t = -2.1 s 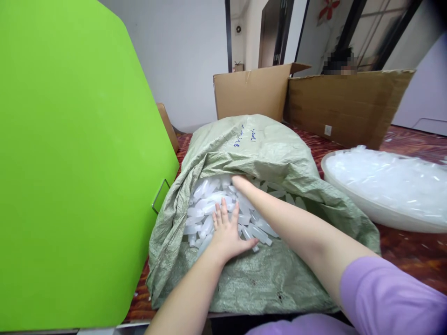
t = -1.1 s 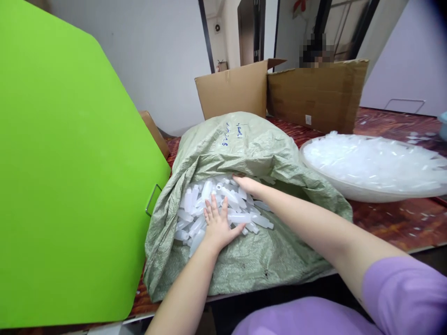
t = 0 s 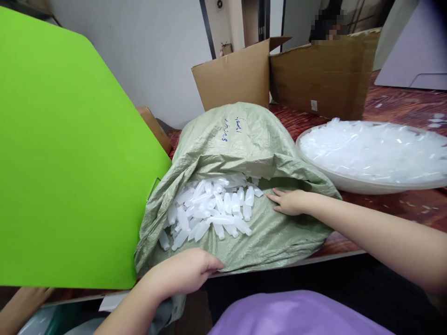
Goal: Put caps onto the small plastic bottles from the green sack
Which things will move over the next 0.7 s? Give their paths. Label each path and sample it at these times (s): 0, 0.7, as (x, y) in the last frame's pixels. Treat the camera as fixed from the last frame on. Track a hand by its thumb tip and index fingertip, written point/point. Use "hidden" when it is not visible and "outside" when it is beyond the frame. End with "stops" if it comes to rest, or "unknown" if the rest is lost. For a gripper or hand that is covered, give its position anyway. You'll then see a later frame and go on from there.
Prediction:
left hand: (209, 273)/(220, 286) (233, 287)/(247, 281)
right hand: (273, 207)/(268, 196) (218, 234)/(214, 204)

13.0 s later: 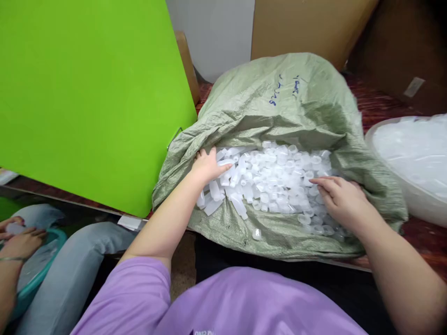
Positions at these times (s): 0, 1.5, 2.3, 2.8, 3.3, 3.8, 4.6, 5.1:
handful of small plastic bottles: hidden hidden hidden (214, 150) (271, 208) (283, 268) (296, 278) (288, 286)
small translucent cap: hidden hidden hidden hidden (309, 207) (323, 277) (320, 281) (302, 284)
left hand: (231, 165)/(213, 147) (229, 179)/(220, 160) (227, 180)/(222, 161) (221, 164)/(217, 149) (272, 232)/(281, 209) (277, 298)/(293, 284) (293, 314)/(308, 288) (285, 318)/(292, 295)
right hand: (320, 187)/(310, 182) (301, 217)/(299, 203) (303, 222)/(299, 208) (296, 218)/(292, 202) (304, 218)/(304, 200) (328, 293)/(304, 271) (325, 297)/(310, 274) (303, 287)/(301, 288)

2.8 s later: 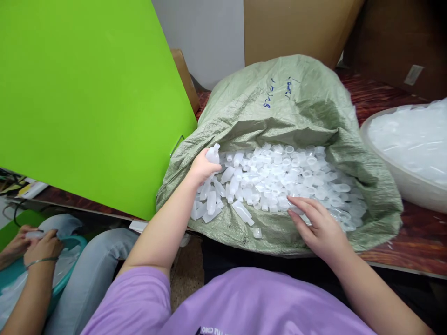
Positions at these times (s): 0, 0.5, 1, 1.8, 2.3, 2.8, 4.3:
handful of small plastic bottles: (212, 154) (265, 205) (279, 262) (294, 272) (289, 282) hidden (245, 229)
small translucent cap: hidden (300, 202) (315, 268) (317, 275) (304, 280) hidden hidden
left hand: (219, 167)/(216, 153) (267, 228)/(275, 206) (273, 289)/(289, 277) (291, 306)/(306, 282) (286, 312)/(294, 291) unknown
right hand: (292, 214)/(287, 199) (296, 213)/(295, 196) (319, 282)/(299, 264) (321, 289)/(308, 268) (304, 282)/(303, 284) (273, 230)/(274, 221) (279, 248)/(269, 220)

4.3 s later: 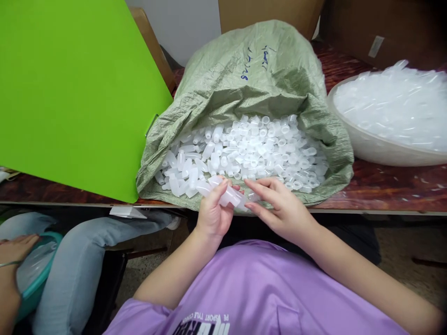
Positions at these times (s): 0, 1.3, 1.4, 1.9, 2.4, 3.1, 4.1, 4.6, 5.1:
handful of small plastic bottles: (222, 193) (239, 198) (238, 200) (238, 202) (253, 215) (262, 241) (252, 226) (250, 225) (251, 221)
small translucent cap: (251, 197) (266, 204) (267, 205) (263, 203) hidden hidden hidden hidden hidden
small translucent cap: hidden hidden hidden hidden (284, 183) (283, 223) (283, 230) (276, 230) (273, 227)
left hand: (227, 184)/(225, 180) (248, 191)/(243, 187) (247, 191)/(243, 187) (245, 192)/(245, 192) (268, 228)/(264, 204) (272, 262)/(275, 245) (262, 231)/(261, 238) (261, 234)/(261, 240) (261, 231)/(260, 231)
right hand: (252, 204)/(243, 182) (268, 206)/(261, 198) (267, 207)/(263, 197) (259, 209)/(259, 201) (283, 191)/(281, 185) (284, 229)/(276, 218) (288, 238)/(278, 234) (280, 237)/(269, 234) (271, 225)/(272, 233)

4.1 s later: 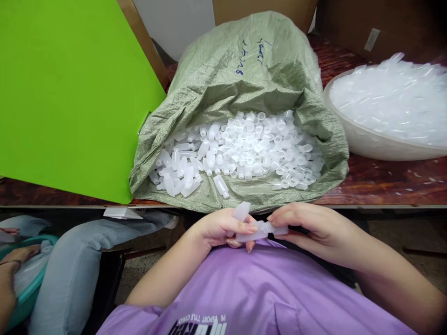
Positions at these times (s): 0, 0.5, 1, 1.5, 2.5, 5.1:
handful of small plastic bottles: (248, 225) (245, 224) (246, 219) (244, 221) (243, 228) (205, 230)
small translucent cap: (279, 228) (272, 228) (268, 225) (265, 225) (260, 236) hidden
left hand: (257, 230)/(256, 236) (256, 233)/(257, 238) (257, 230)/(256, 230) (257, 233)/(255, 228) (253, 244)/(252, 238) (209, 230)/(202, 227)
right hand: (283, 236)/(273, 232) (276, 235)/(265, 233) (267, 223)/(267, 231) (265, 230)/(259, 221) (258, 248)/(268, 246) (252, 222)/(251, 219)

